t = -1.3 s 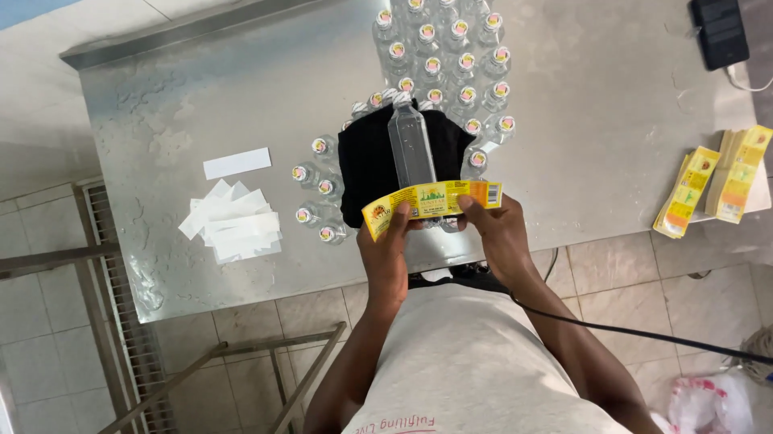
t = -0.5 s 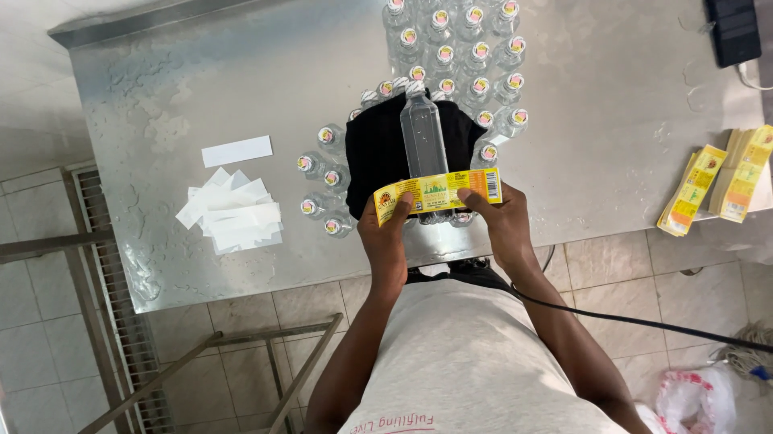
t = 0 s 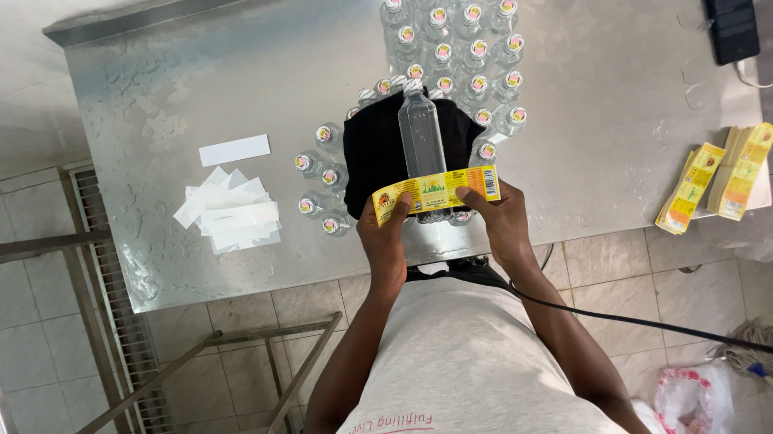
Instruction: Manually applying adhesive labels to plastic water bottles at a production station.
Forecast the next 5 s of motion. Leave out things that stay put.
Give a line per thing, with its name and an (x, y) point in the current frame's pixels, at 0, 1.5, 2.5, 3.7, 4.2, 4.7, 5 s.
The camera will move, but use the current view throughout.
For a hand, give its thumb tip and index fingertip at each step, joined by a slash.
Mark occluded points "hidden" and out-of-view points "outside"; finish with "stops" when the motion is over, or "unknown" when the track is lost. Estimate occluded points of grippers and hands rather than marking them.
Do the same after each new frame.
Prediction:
clear plastic bottle: (423, 145) (433, 135) (437, 177) (733, 211) (590, 301) (324, 343) outside
yellow adhesive label: (435, 190) (455, 190) (513, 206) (645, 163) (527, 232) (309, 382) (248, 424)
left hand: (412, 196)/(401, 192) (407, 194)/(392, 175) (480, 167)/(422, 124) (633, 193)/(643, 158) (534, 247)/(526, 224) (352, 331)/(301, 327) (258, 415)/(244, 422)
right hand: (456, 191)/(457, 184) (458, 220)/(485, 182) (469, 223)/(505, 150) (681, 208)/(746, 169) (553, 314)/(579, 285) (340, 404)/(275, 371) (268, 310)/(245, 287)

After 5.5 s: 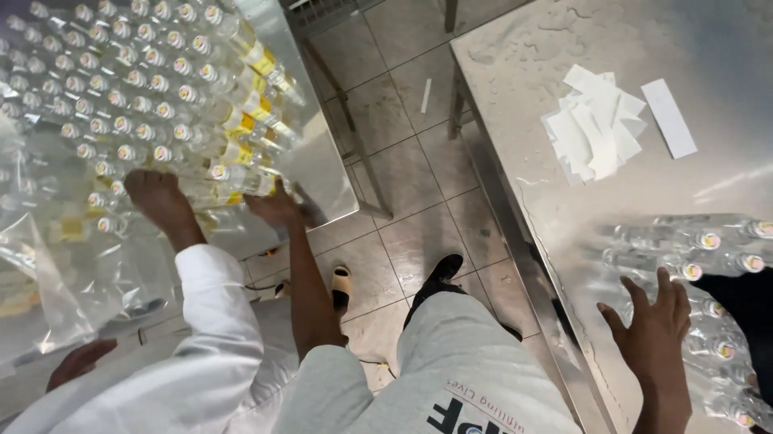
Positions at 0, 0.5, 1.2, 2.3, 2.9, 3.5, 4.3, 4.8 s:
white backing paper strip: hidden hidden hidden hidden hidden (743, 430) outside outside
left hand: (276, 175)/(238, 194) (392, 194)/(383, 158) outside outside outside outside outside outside
right hand: (601, 308)/(620, 282) (634, 324)/(651, 309) outside outside outside outside outside outside

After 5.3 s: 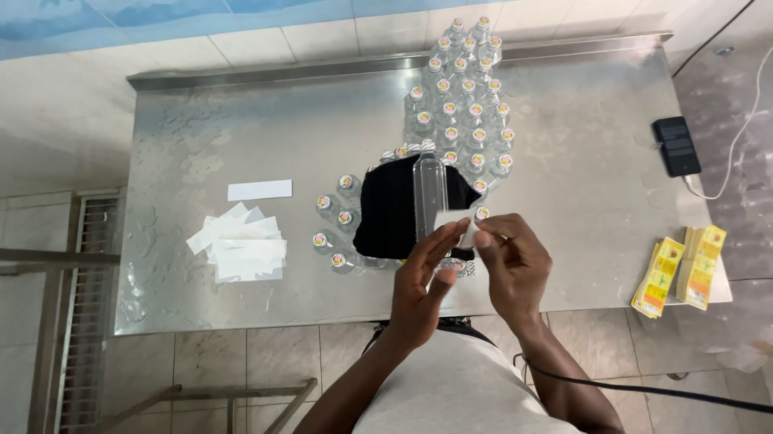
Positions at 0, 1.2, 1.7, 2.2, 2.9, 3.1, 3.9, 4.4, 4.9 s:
clear plastic bottle: (430, 197) (430, 197) (430, 197) (430, 197) (430, 197) (430, 197) (483, 211) (541, 219) (587, 221)
yellow adhesive label: (457, 227) (390, 217) (442, 215) (441, 233) (438, 236) (435, 235) (518, 254) (572, 250) (595, 260)
white backing paper strip: (452, 222) (230, 222) stops
left hand: (439, 264)/(446, 225) (334, 235)/(357, 217) (422, 221)/(417, 213) (427, 235)/(410, 227) (424, 237)/(413, 228) (426, 234)/(417, 222) (485, 202)/(443, 142) (556, 189)/(509, 165) (630, 226)/(574, 154)
right hand: (487, 228)/(484, 225) (441, 240)/(431, 242) (494, 253)/(482, 228) (460, 230)/(462, 233) (454, 233)/(459, 231) (448, 236)/(460, 229) (501, 288)/(539, 215) (545, 257)/(576, 212) (546, 266)/(580, 203)

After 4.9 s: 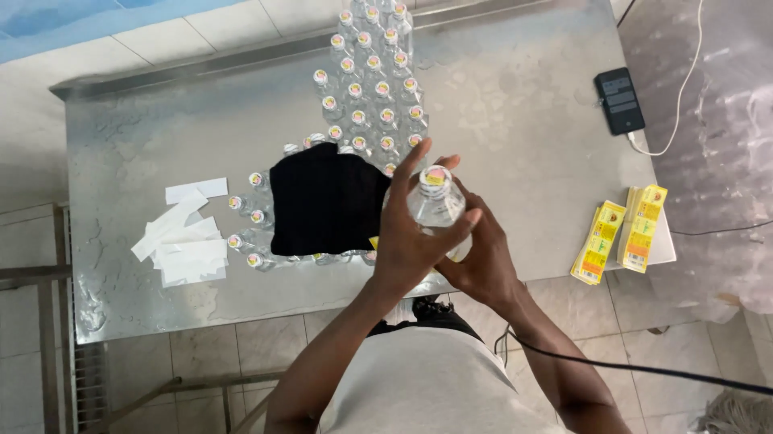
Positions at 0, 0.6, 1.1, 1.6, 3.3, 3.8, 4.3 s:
clear plastic bottle: (438, 211) (378, 277) (244, 367) outside hidden hidden hidden
yellow adhesive label: (457, 250) (319, 264) outside outside hidden hidden hidden
left hand: (469, 216)/(414, 142) (345, 288)/(309, 258) (277, 359)/(242, 335) outside unknown
right hand: (416, 258)/(446, 189) (329, 300)/(379, 246) (239, 400)/(189, 372) (223, 404)/(195, 370) (631, 141)/(643, 125) (623, 215)/(623, 203) (579, 281)/(596, 257)

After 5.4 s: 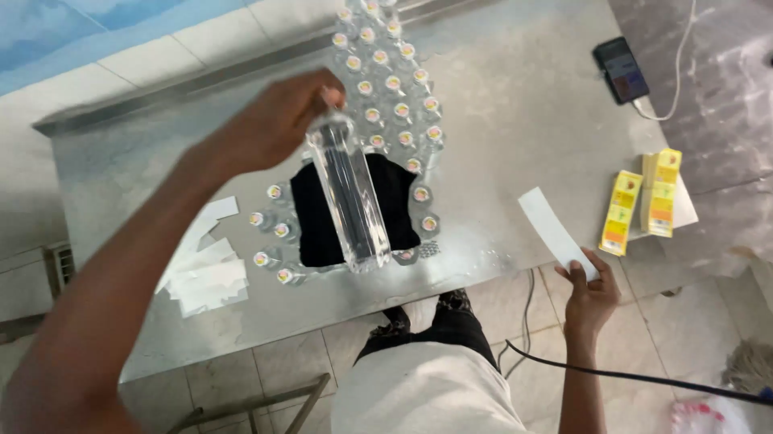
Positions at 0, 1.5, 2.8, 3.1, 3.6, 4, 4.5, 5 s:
yellow adhesive label: (557, 233) (489, 219) (393, 258) (366, 284) (420, 274) (403, 260) (420, 275) (350, 294)
white backing paper strip: (557, 233) (495, 211) (390, 259) (360, 287) (419, 272) (401, 248) (451, 252) (283, 271)
left hand: (332, 94)/(336, 100) (485, 229)/(474, 233) (368, 248)/(373, 240) (357, 275)/(363, 268) (395, 265)/(402, 261) (378, 231)/(377, 226) (398, 263)/(402, 248) (335, 303)/(359, 277)
right hand: (577, 263)/(586, 253) (620, 58)/(621, 53) (398, 255)/(405, 230) (364, 284)/(365, 260) (440, 253)/(434, 253) (475, 269)/(475, 253) (478, 243)/(473, 245) (355, 302)/(352, 303)

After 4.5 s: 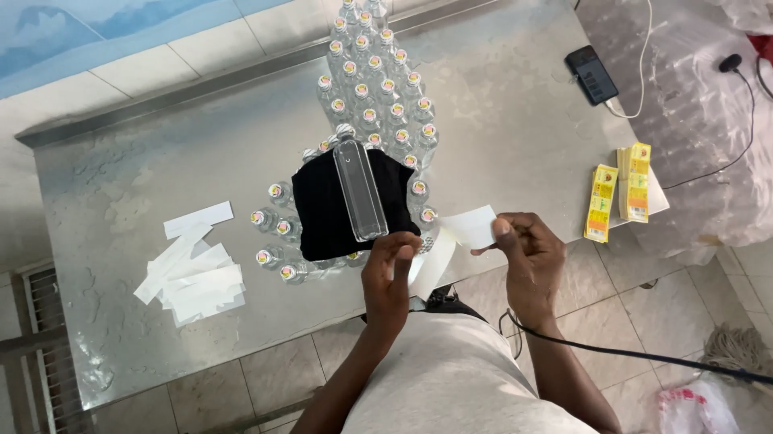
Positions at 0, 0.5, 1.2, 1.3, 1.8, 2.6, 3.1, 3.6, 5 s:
yellow adhesive label: (437, 256) (379, 273) (344, 274) (343, 261) (479, 249) (504, 209) (486, 201) (439, 264) (374, 222)
white backing paper strip: (469, 229) (312, 261) (164, 292) hidden hidden hidden hidden (190, 266) (190, 266)
left hand: (413, 247)/(415, 233) (356, 286)/(376, 261) (139, 278)/(123, 282) (153, 266)/(136, 265) (482, 244)/(480, 239) (499, 214)/(480, 208) (465, 190)/(453, 179) (428, 274)/(400, 228) (353, 228)/(348, 224)
right hand: (490, 222)/(484, 225) (373, 286)/(370, 287) (389, 277)/(389, 270) (387, 278)/(379, 272) (537, 193)/(492, 198) (585, 54)/(595, 56) (596, 113)/(585, 118) (458, 254)/(438, 254) (392, 221)/(396, 218)

